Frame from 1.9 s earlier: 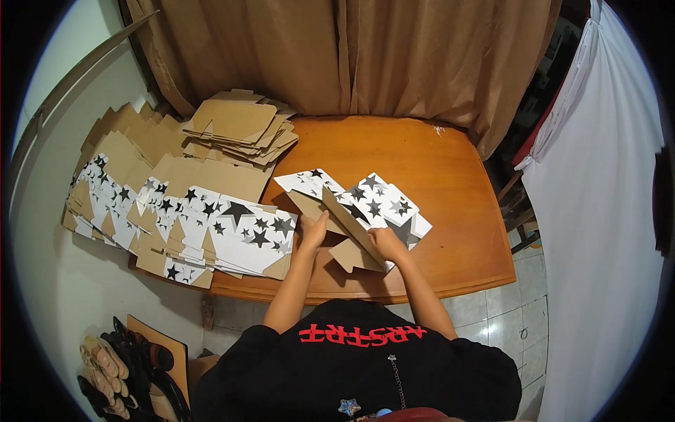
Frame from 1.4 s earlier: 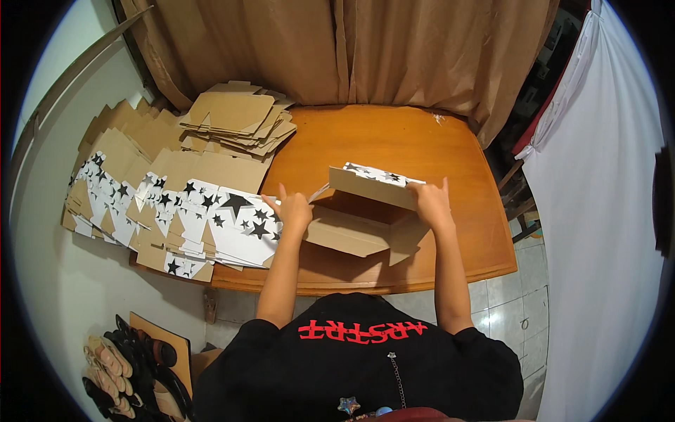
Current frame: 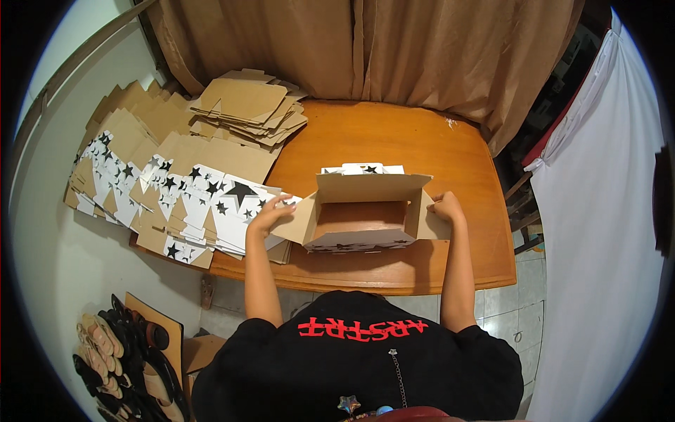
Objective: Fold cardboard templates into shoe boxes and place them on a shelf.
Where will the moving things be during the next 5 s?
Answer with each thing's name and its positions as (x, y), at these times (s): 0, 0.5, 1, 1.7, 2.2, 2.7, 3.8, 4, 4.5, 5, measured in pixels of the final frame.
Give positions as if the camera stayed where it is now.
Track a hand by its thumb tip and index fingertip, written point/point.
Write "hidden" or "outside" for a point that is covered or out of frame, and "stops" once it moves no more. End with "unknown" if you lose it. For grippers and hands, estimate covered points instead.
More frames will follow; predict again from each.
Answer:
left hand: (295, 212)/(292, 202) (289, 235)/(305, 214) (286, 198)/(288, 190) (333, 224)/(321, 189) (326, 248)/(308, 195) (343, 249)/(340, 206) (344, 236)/(331, 204) (303, 215)/(281, 205) (345, 237)/(343, 220) (338, 261)/(340, 230)
right hand: (430, 210)/(431, 205) (436, 210)/(440, 201) (430, 214)/(430, 206) (414, 213)/(425, 186) (409, 217)/(411, 197) (416, 221)/(431, 201) (384, 218)/(407, 197) stops

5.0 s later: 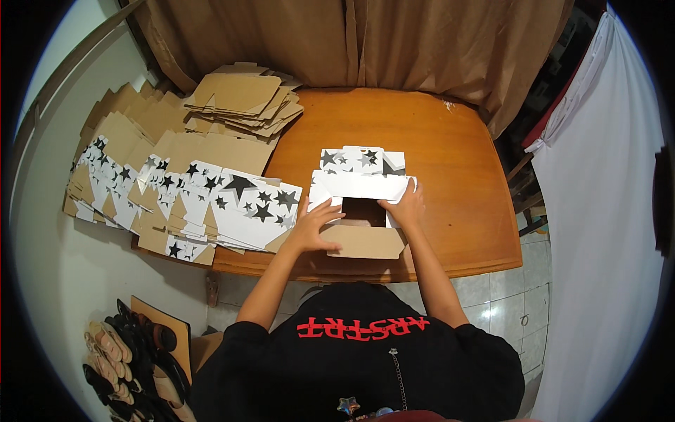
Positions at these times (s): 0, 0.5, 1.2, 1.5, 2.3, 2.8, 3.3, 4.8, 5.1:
white star-patterned cardboard shoe box: (361, 205) (364, 200) (358, 199) (358, 198) (325, 144) (356, 176) (354, 176) (355, 170) (355, 169)
left hand: (340, 250)/(340, 218) (335, 212)/(328, 202) (337, 217)/(322, 191) (328, 234)/(309, 198) (336, 168)/(345, 161) (331, 190)/(328, 169) (311, 193)/(309, 182) (347, 211)/(341, 191) (341, 215)/(343, 197)
right hand: (382, 202)/(412, 180) (403, 181)/(410, 177) (387, 205)/(404, 179) (384, 203)/(390, 176) (394, 152)/(367, 150) (419, 182)/(411, 183) (391, 187)/(411, 171) (398, 188)/(398, 182) (368, 191)/(383, 175)

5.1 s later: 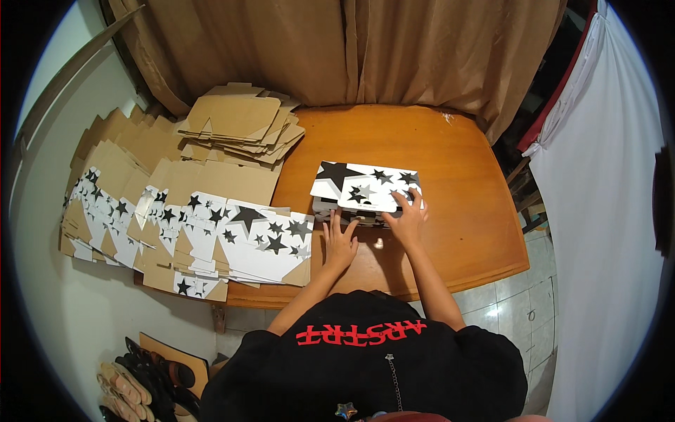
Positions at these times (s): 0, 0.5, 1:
left hand: (354, 239)/(355, 221) (353, 240)/(357, 220) (344, 219)/(340, 206)

